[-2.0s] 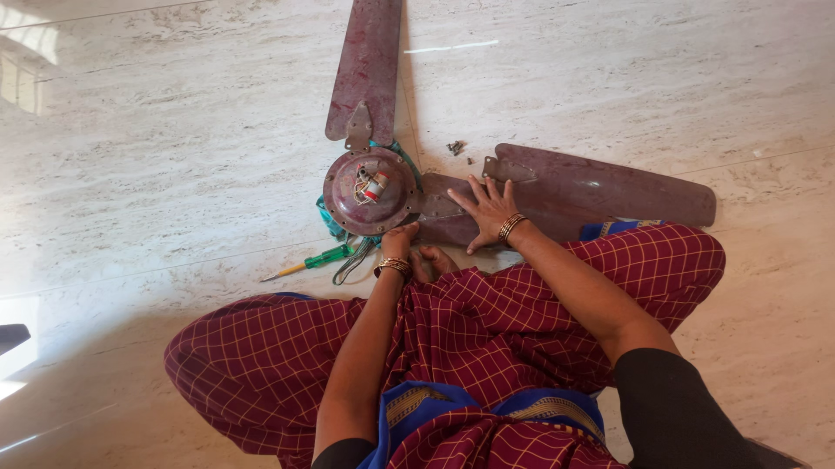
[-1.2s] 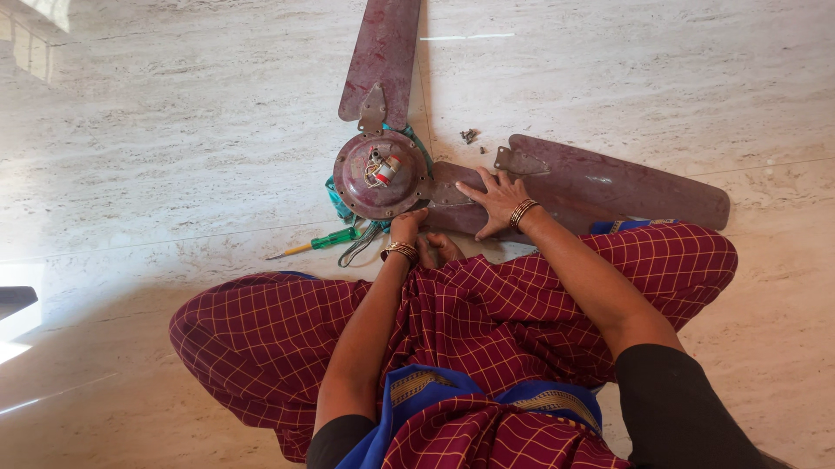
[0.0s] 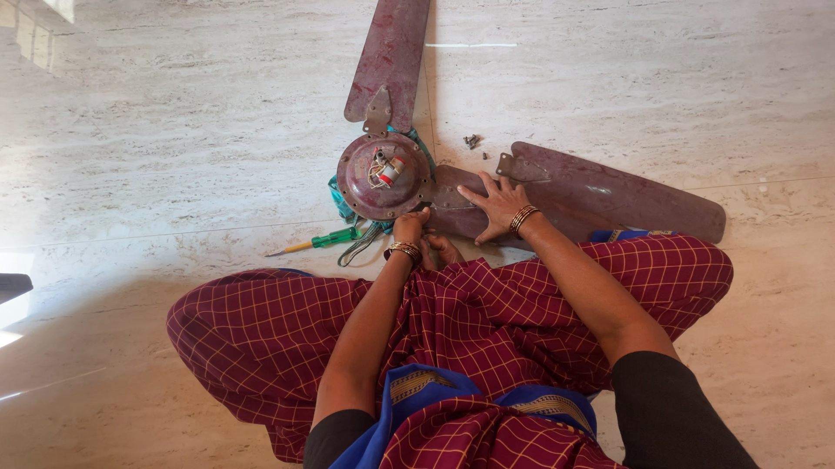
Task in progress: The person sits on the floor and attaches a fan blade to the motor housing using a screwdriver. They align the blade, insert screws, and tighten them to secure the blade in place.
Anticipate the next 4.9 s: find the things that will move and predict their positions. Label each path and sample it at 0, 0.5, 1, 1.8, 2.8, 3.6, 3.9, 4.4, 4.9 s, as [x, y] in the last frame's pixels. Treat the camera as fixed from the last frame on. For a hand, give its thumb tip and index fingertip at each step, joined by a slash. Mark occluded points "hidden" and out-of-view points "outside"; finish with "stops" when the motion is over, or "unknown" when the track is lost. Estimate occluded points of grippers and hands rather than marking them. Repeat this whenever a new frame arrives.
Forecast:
maroon fan blade: [526, 215] [525, 215] [527, 216] [526, 214] [511, 224] [522, 220] stops
small metal screw: [485, 155] [485, 155] [485, 155] [485, 155] hidden hidden [427, 176] [423, 182] [421, 185]
left hand: [427, 208]/[429, 218] [427, 209]/[430, 218] [428, 208]/[431, 217] [442, 202]/[430, 225] [443, 200]/[431, 218] [443, 200]/[430, 219] [444, 199]/[433, 218] [444, 206]/[446, 206] [442, 209]/[444, 207]
right hand: [480, 248]/[460, 189] [480, 249]/[461, 190] [479, 249]/[461, 190] [479, 249]/[460, 189] [468, 208]/[467, 172] [466, 156]/[467, 155] [435, 179]/[429, 171] [430, 184]/[424, 179] [427, 184]/[424, 183]

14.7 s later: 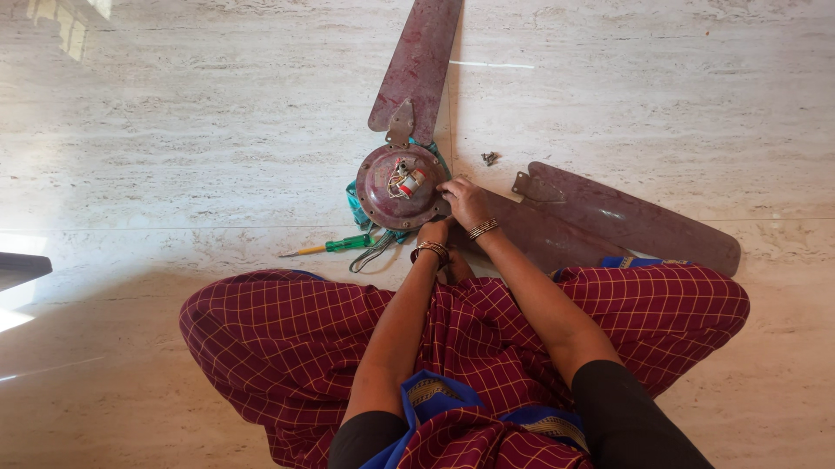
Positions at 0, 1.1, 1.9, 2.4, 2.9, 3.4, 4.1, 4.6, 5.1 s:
left hand: [446, 224]/[454, 220] [452, 222]/[455, 221] [455, 216]/[448, 226] [455, 217]/[449, 228] [454, 217]/[451, 226] [451, 218]/[447, 229] stops

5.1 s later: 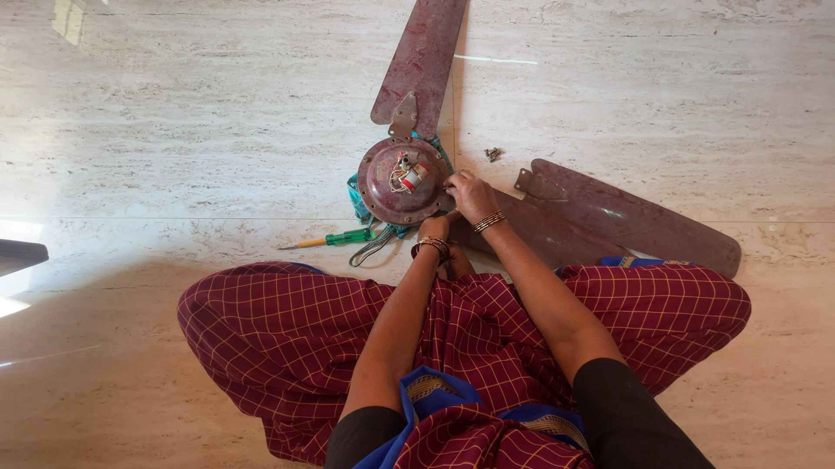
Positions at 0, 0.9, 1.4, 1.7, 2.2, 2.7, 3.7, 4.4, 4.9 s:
small metal screw: [445, 188] [448, 183] [463, 175] [462, 173] [444, 182] [442, 186] hidden hidden hidden
right hand: [449, 190]/[450, 185] [450, 184]/[452, 179] [468, 178]/[474, 173] [467, 178]/[473, 173] [446, 187]/[446, 181] [444, 190]/[443, 185] [440, 193]/[451, 191] stops

